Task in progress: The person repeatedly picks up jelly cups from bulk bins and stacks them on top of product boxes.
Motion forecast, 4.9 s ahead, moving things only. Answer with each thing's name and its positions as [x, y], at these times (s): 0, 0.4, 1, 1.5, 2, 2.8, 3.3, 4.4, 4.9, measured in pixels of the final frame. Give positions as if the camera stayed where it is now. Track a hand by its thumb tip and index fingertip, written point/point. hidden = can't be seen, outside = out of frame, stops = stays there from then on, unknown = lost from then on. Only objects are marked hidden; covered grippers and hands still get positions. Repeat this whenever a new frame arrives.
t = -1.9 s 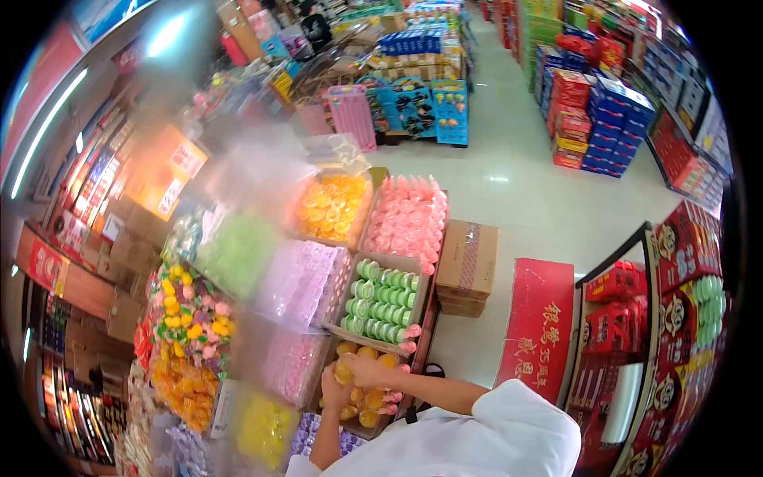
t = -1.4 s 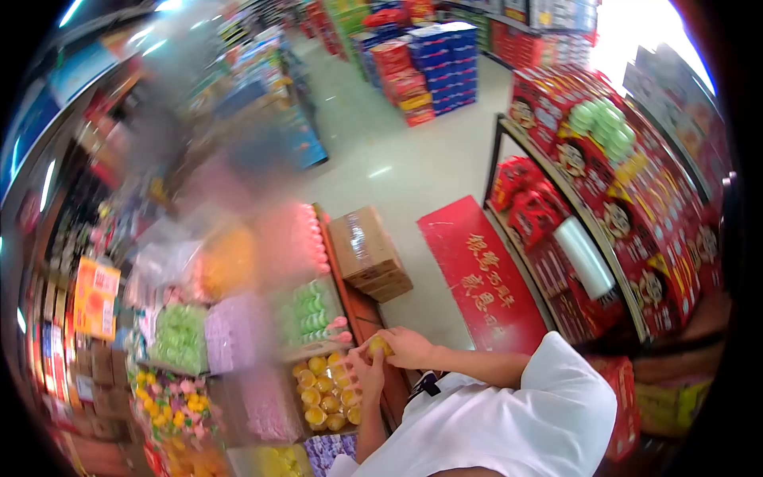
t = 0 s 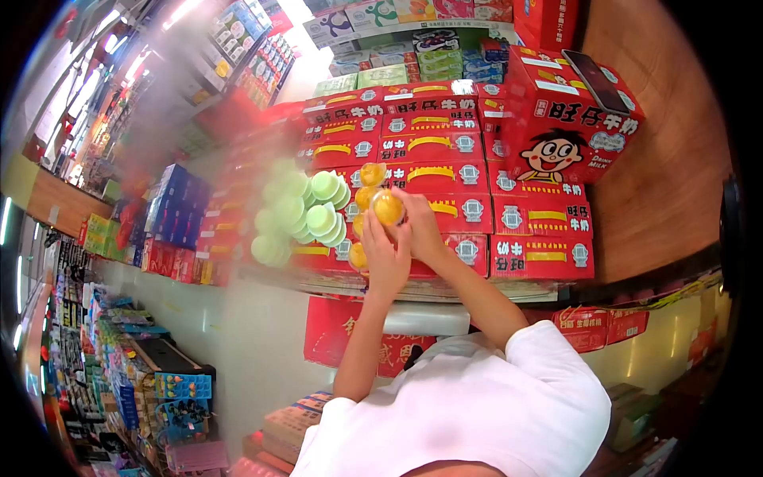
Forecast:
orange jelly cup: [387, 209] [368, 165] stops
orange jelly cup: hidden hidden hidden hidden hidden hidden outside outside [370, 466]
left hand: [408, 230]/[370, 212] [388, 172]/[355, 166] [393, 193]/[349, 175] [356, 325]/[314, 308] [364, 475]/[357, 464] outside outside outside [386, 472]/[363, 473]
right hand: [385, 224]/[396, 188] [361, 175]/[371, 150] [361, 177]/[371, 151] [345, 282]/[348, 243] outside/[353, 471] outside outside outside [374, 472]/[375, 456]

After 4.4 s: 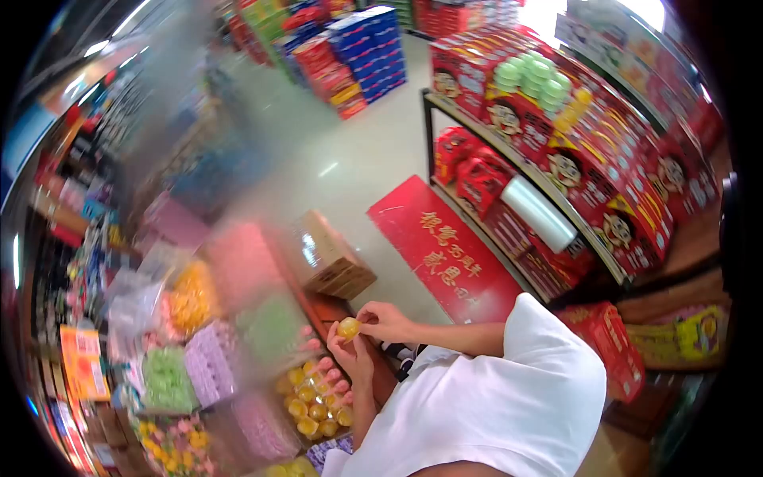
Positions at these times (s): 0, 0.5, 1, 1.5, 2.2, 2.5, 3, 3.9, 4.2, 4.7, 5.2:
orange jelly cup: [348, 328] [454, 270] [567, 154] [582, 103] stops
orange jelly cup: hidden hidden hidden hidden hidden hidden hidden hidden hidden [296, 406] [306, 387]
left hand: [358, 335]/[346, 335] [469, 281]/[453, 263] [571, 168]/[572, 142] [583, 109]/[579, 92] [580, 105]/[575, 91] [571, 123]/[565, 105] [458, 273]/[442, 264] [365, 388]/[347, 393] [317, 407]/[303, 413] [307, 407]/[295, 414] [325, 387]/[301, 386]
right hand: [358, 327]/[360, 319] [459, 273]/[462, 265] [566, 157]/[570, 151] [580, 102]/[589, 97] [578, 104]/[585, 101] [586, 104]/[594, 100] [499, 255]/[491, 246] [363, 379]/[350, 370] [320, 400]/[316, 394] [308, 408]/[306, 401] [313, 394]/[297, 380]

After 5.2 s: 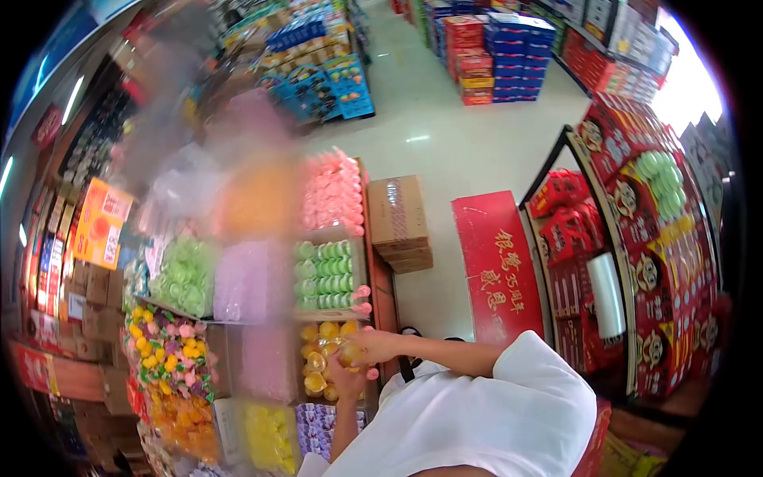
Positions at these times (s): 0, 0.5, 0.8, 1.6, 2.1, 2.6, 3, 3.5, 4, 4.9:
orange jelly cup: [349, 353] [479, 347] [521, 344] [673, 252] [673, 229] stops
left hand: [368, 360]/[343, 349] [483, 364]/[480, 346] [521, 349]/[518, 337] [674, 252]/[672, 241] [676, 237]/[675, 223] [676, 241]/[676, 223] [595, 254]/[591, 241] [518, 349]/[510, 339] [473, 400]/[471, 395] [434, 411]/[438, 405]
right hand: [358, 366]/[345, 343] [480, 359]/[482, 336] [520, 356]/[527, 336] [674, 258]/[686, 253] [676, 237]/[685, 234] [675, 233]/[686, 234] [652, 246]/[660, 239] [522, 346]/[519, 327] [478, 387]/[475, 383] [416, 390]/[418, 390]

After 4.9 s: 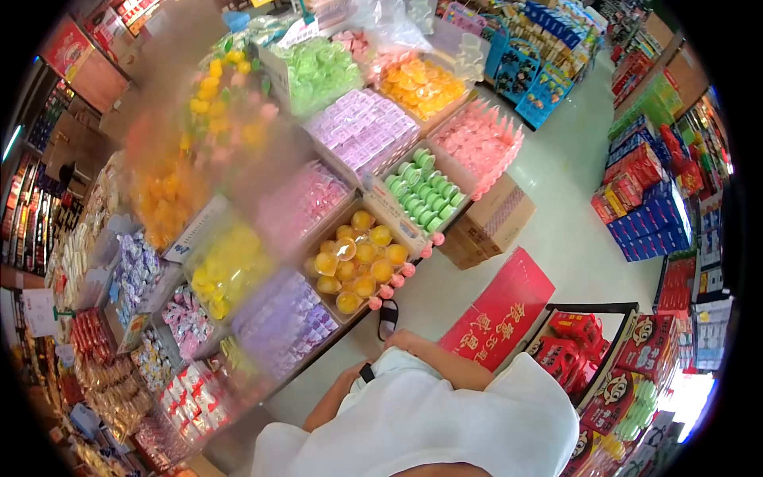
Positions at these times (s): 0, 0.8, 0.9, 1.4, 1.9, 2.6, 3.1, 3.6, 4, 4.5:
orange jelly cup: [330, 249] [331, 251] [331, 252] [338, 284] [413, 342] [552, 413] [592, 437] [603, 437] stops
left hand: [377, 376]/[381, 374] [363, 359]/[360, 355] [362, 357]/[360, 355] [363, 351]/[375, 343] [428, 361]/[425, 353] [565, 438]/[569, 424] [591, 452]/[606, 437] [603, 443]/[617, 437] stops
right hand: [385, 348]/[384, 349] [318, 265]/[326, 250] [319, 274]/[325, 255] [336, 298]/[346, 272] [418, 368]/[429, 357] [555, 431]/[566, 435] [596, 446]/[601, 456] [607, 443]/[613, 452] [602, 450]/[609, 454] [603, 452]/[610, 456]

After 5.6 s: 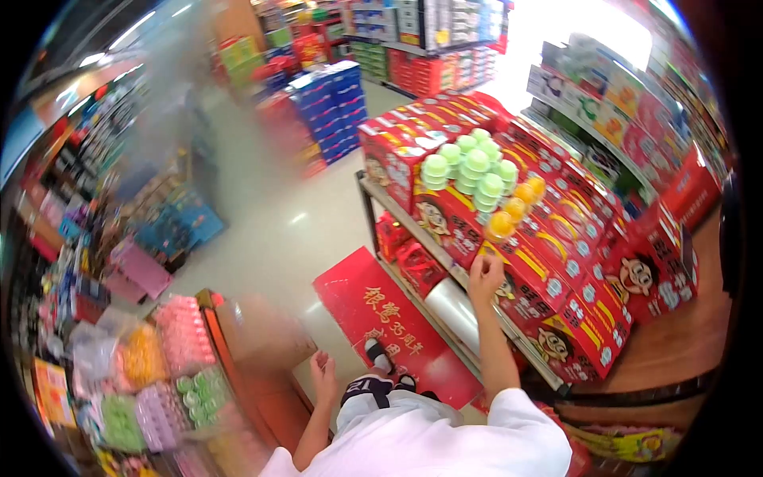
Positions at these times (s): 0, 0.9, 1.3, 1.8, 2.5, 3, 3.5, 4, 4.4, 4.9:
orange jelly cup: hidden hidden [220, 466] [219, 464] [275, 403] [428, 361] [502, 304] [548, 210] stops
left hand: [330, 360]/[321, 351] [222, 441]/[217, 437] [227, 463]/[217, 465] [221, 465]/[215, 465] [263, 396]/[277, 390] [415, 362]/[420, 360] [492, 319]/[486, 302] [554, 224]/[538, 212] stops
right hand: [478, 258]/[482, 261] [226, 445]/[215, 440] [232, 463]/[229, 459] [226, 466]/[216, 463] [274, 417]/[270, 393] [420, 372]/[441, 352] [494, 313]/[517, 297] [543, 220]/[555, 206] stops

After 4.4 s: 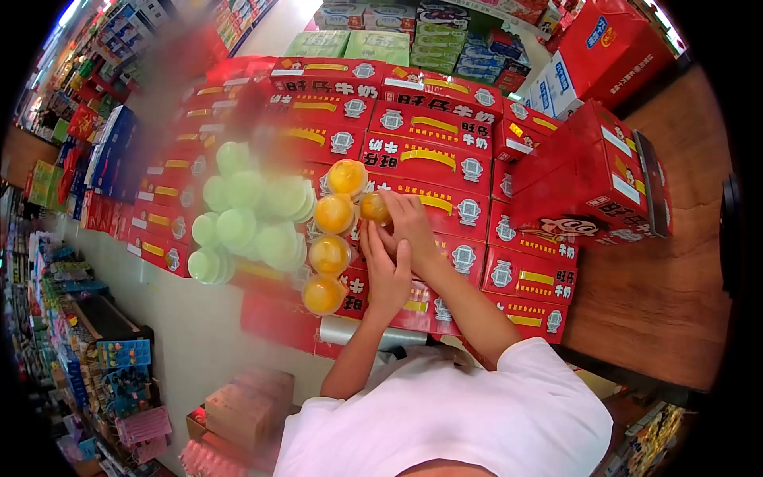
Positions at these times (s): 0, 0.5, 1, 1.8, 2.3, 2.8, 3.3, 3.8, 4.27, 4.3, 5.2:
left hand: [403, 242]/[371, 222] [404, 246]/[372, 223] [401, 246]/[376, 224] [398, 247]/[368, 222] [402, 246]/[369, 217] [402, 245]/[367, 216] [406, 248]/[370, 219] [406, 249]/[371, 221] [377, 381]/[349, 368] [369, 388]/[343, 375] outside/[322, 473]
right hand: [379, 225]/[384, 191] [380, 226]/[385, 193] [395, 222]/[396, 191] [391, 228]/[383, 205] [381, 224]/[381, 196] [381, 224]/[380, 197] [410, 206]/[414, 202] [408, 201]/[410, 199] [401, 219]/[406, 211] [399, 229]/[405, 220] outside

